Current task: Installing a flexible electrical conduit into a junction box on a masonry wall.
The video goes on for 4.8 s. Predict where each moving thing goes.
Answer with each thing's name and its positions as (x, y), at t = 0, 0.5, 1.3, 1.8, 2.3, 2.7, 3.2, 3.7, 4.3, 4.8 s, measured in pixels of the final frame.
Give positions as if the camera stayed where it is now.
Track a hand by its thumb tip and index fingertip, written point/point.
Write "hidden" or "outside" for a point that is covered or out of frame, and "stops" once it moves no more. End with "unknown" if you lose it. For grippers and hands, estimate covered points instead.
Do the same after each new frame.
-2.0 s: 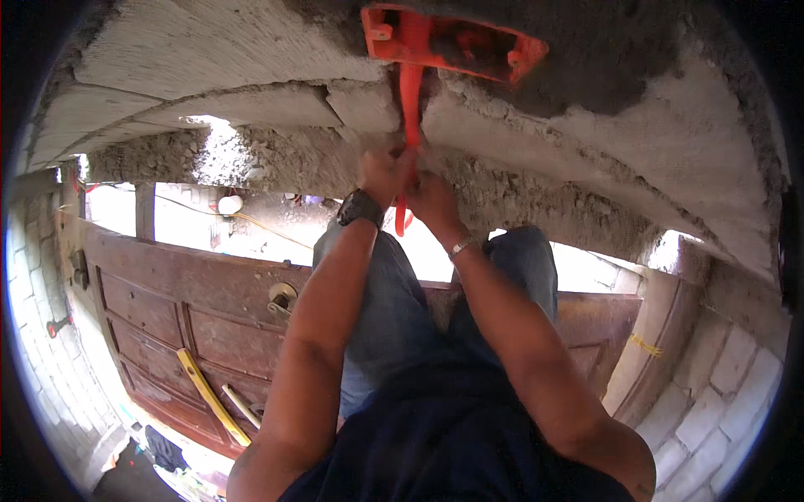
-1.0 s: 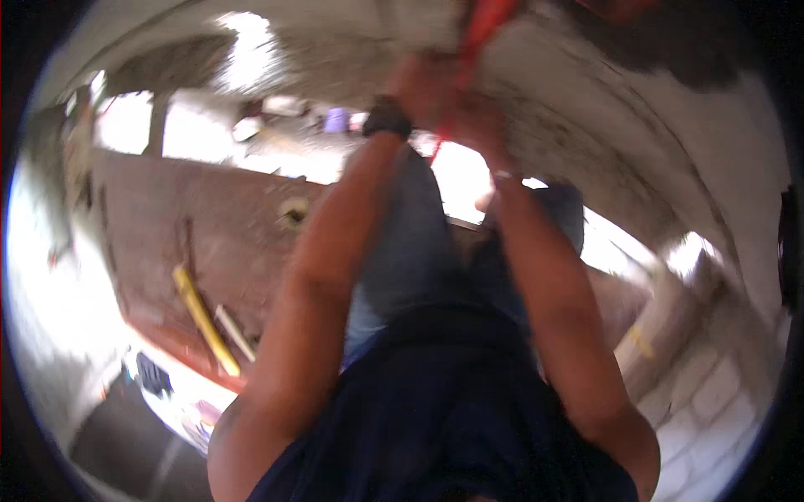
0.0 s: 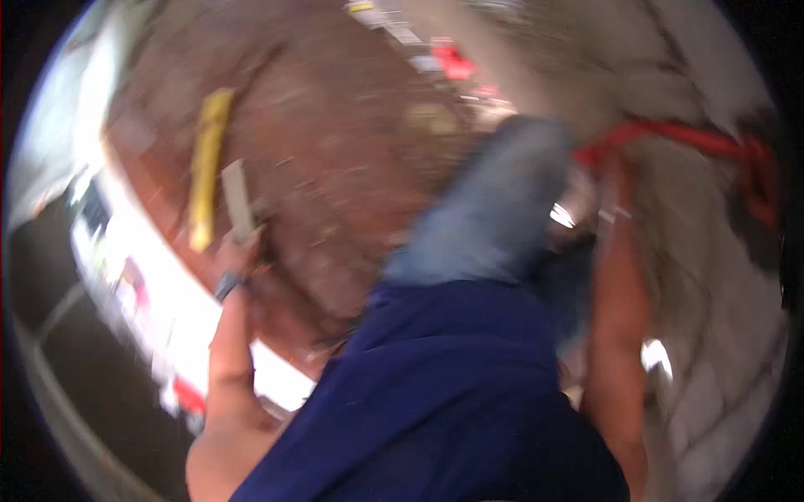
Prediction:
claw hammer with black and orange handle: hidden (309, 260) (309, 260) (309, 260) (309, 260) (309, 260) (307, 263) (584, 158) (617, 168) (613, 149)
orange flexible corrugated conduit: (634, 129) (615, 132) (621, 134) (615, 140) (626, 129) (630, 129) (632, 130) (625, 128) (634, 130) (638, 125)
short white pipe piece: (237, 207) (236, 212) (257, 224) (273, 237) (266, 224) (280, 234) (286, 233) (399, 241) stops
left hand: (263, 229)/(257, 235) (261, 235)/(245, 240) (291, 245)/(279, 260) (296, 219)/(273, 233) (285, 229)/(269, 246) (290, 250)/(282, 258) (308, 274)/(297, 274) (546, 142)/(543, 156) (614, 151)/(605, 154) (605, 147)/(594, 138)
right hand: (611, 151)/(601, 145) (594, 139)/(593, 148) (598, 135)/(600, 142) (600, 129)/(596, 146) (600, 127)/(598, 143) (606, 135)/(611, 146) (599, 136)/(601, 153) (600, 128)/(601, 145) (605, 147)/(607, 148) (612, 143)/(607, 151)

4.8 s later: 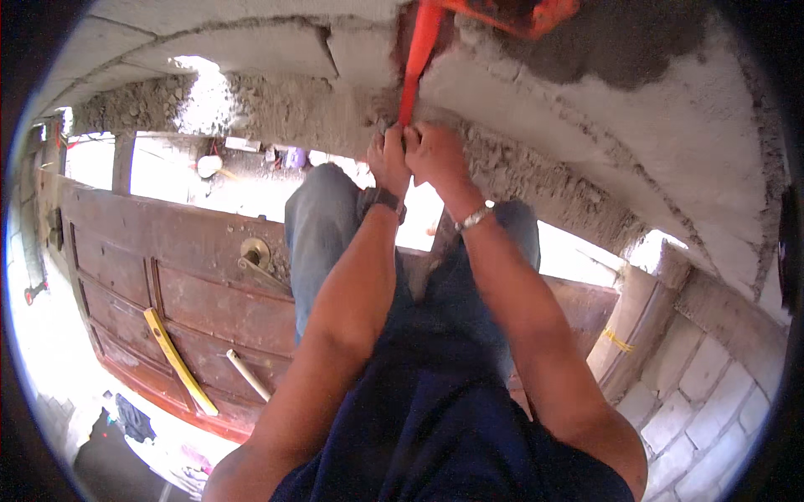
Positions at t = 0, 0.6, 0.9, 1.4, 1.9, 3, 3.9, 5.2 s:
claw hammer with black and orange handle: (402, 138) (411, 137) (426, 158) (432, 207) (434, 191) stops
orange flexible corrugated conduit: (410, 90) (417, 92) (402, 93) (400, 135) (397, 155) (407, 137) (408, 98) (413, 97)
left hand: (408, 136)/(399, 135) (366, 126)/(399, 136) (370, 124)/(379, 130) (404, 118)/(401, 131) (412, 118)/(404, 116) (368, 87)/(370, 80) (405, 109)/(409, 109) (410, 103)/(420, 105)
right hand: (404, 129)/(414, 137) (395, 140)/(412, 156) (424, 182)/(446, 172) (426, 224)/(445, 218) (423, 205)/(445, 193) stops

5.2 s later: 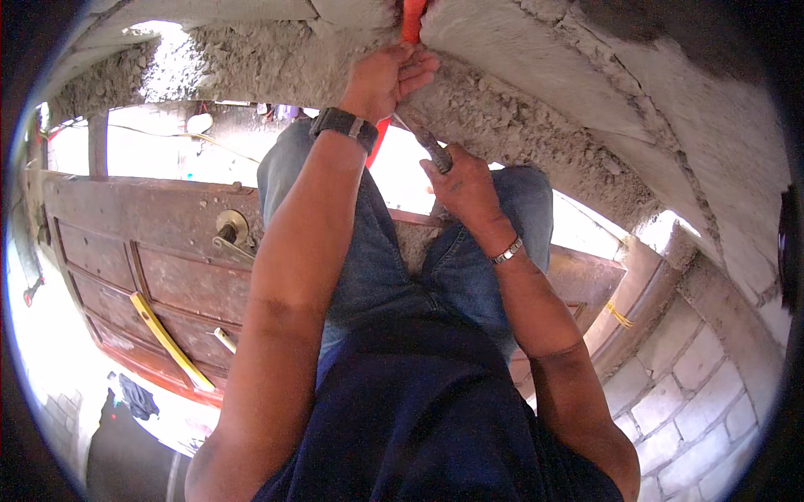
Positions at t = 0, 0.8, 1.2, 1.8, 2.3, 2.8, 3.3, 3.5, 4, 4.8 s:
claw hammer with black and orange handle: (431, 146) (425, 159) (435, 140) (463, 145) (446, 121) (444, 122) (453, 123) (449, 135) (470, 137) (479, 141)
orange flexible corrugated conduit: (410, 38) (413, 36) (416, 34) (427, 36) (429, 31) (425, 34) (419, 30) (411, 34) (422, 30) (425, 32)
left hand: (406, 44)/(418, 48) (411, 43)/(424, 48) (424, 49)/(433, 49) (437, 50)/(443, 60) (439, 58)/(440, 55) (433, 54)/(438, 54) (430, 50)/(441, 48) (428, 48)/(438, 51) (424, 47)/(429, 58) (425, 45)/(427, 49)
right hand: (423, 165)/(444, 155) (430, 129)/(418, 150) (457, 112)/(427, 128) (480, 128)/(447, 137) (477, 126)/(453, 142) (458, 111)/(445, 126) (475, 110)/(458, 121) (448, 120)/(447, 129) (493, 126)/(465, 131) (495, 112)/(464, 120)

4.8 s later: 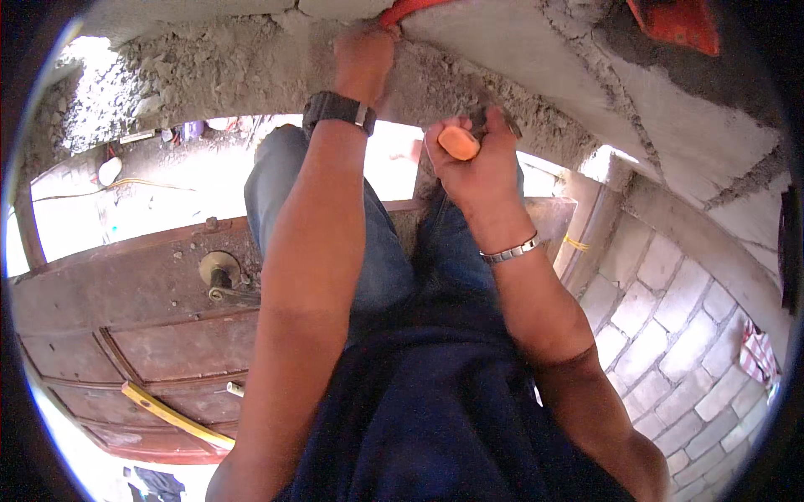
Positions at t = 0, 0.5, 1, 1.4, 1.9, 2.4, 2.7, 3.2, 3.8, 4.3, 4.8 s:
claw hammer with black and orange handle: (476, 125) (427, 99) (476, 125) (436, 100) (459, 120) (523, 171) (505, 168) (477, 151) (472, 130) (438, 96) (428, 87)
orange flexible corrugated conduit: (389, 19) (386, 17) (391, 17) (387, 15) (385, 17) (383, 23) (381, 22) (371, 21) (370, 33) (379, 25) (384, 24)
left hand: (393, 33)/(388, 36) (385, 45)/(387, 39) (394, 40)/(393, 49) (393, 38)/(388, 43) (392, 33)/(391, 46) (393, 40)/(392, 51) (387, 35)/(386, 54) (384, 37)/(371, 50) (370, 47)/(360, 52) (365, 45)/(358, 46) (368, 50)/(365, 45)
right hand: (487, 98)/(460, 107) (467, 91)/(445, 106) (484, 100)/(459, 108) (459, 86)/(436, 102) (467, 94)/(447, 110) (538, 151)/(513, 167) (518, 155)/(493, 175) (461, 162)/(468, 164) (464, 143)/(475, 149) (416, 90)/(440, 96) (410, 89)/(433, 89)

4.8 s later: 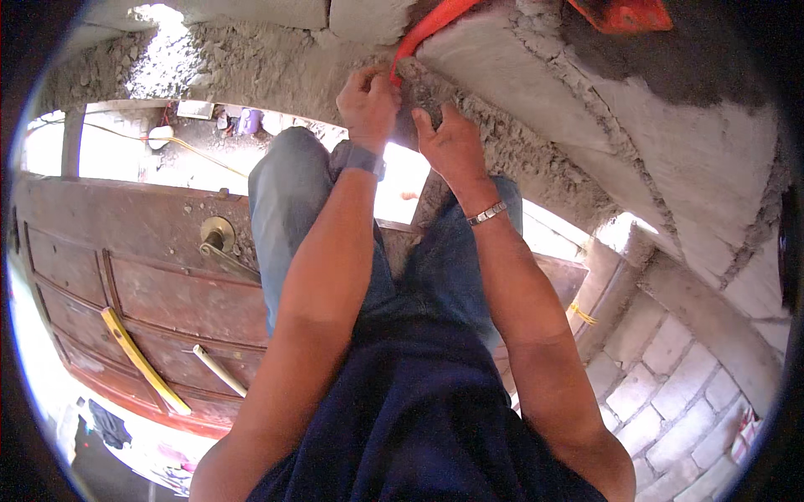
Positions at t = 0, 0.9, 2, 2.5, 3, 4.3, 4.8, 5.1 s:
claw hammer with black and orange handle: (433, 115) (443, 115) (397, 138) (377, 111) (392, 85) (391, 75) (345, 72) (350, 68)
orange flexible corrugated conduit: (402, 53) (402, 49) (407, 48) (414, 48) (414, 50) (425, 48) (417, 48) (411, 45)
left hand: (384, 75)/(384, 70) (376, 60)/(380, 63) (402, 60)/(406, 61) (412, 59)/(413, 65) (401, 68)/(411, 67) (416, 71)/(409, 61) (387, 76)/(404, 68) (410, 80)/(418, 68)
right hand: (414, 114)/(440, 119) (424, 111)/(445, 117) (396, 166)/(422, 134) (374, 135)/(404, 102) (388, 116)/(416, 94) (387, 99)/(424, 84) (360, 93)/(395, 69) (361, 91)/(394, 63)

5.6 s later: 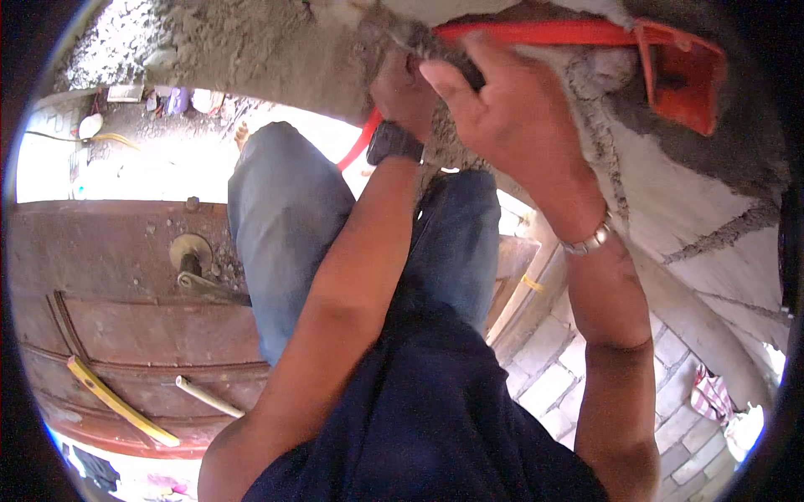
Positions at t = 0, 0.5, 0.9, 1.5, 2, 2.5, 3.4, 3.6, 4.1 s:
claw hammer with black and orange handle: (421, 44) (512, 44) (418, 49) (437, 54) (431, 53) (543, 146) (470, 179) (408, 132) (415, 75)
orange flexible corrugated conduit: (442, 33) (422, 37) (434, 29) (450, 35) (438, 33) (426, 37) (420, 37) stops
left hand: (417, 65)/(415, 63) (416, 49)/(413, 44) (413, 58)/(411, 55) (420, 63)/(419, 58) (419, 56)/(417, 53) (422, 49)/(419, 54) (412, 47)/(408, 46) (420, 48)/(415, 45) (409, 61)/(414, 50)
right hand: (426, 87)/(462, 63) (508, 70)/(528, 69) (429, 81)/(473, 76) (429, 78)/(471, 62) (430, 72)/(463, 54) (530, 168)/(545, 153) (468, 201)/(484, 182) (420, 159)/(444, 120) (407, 108)/(439, 73)

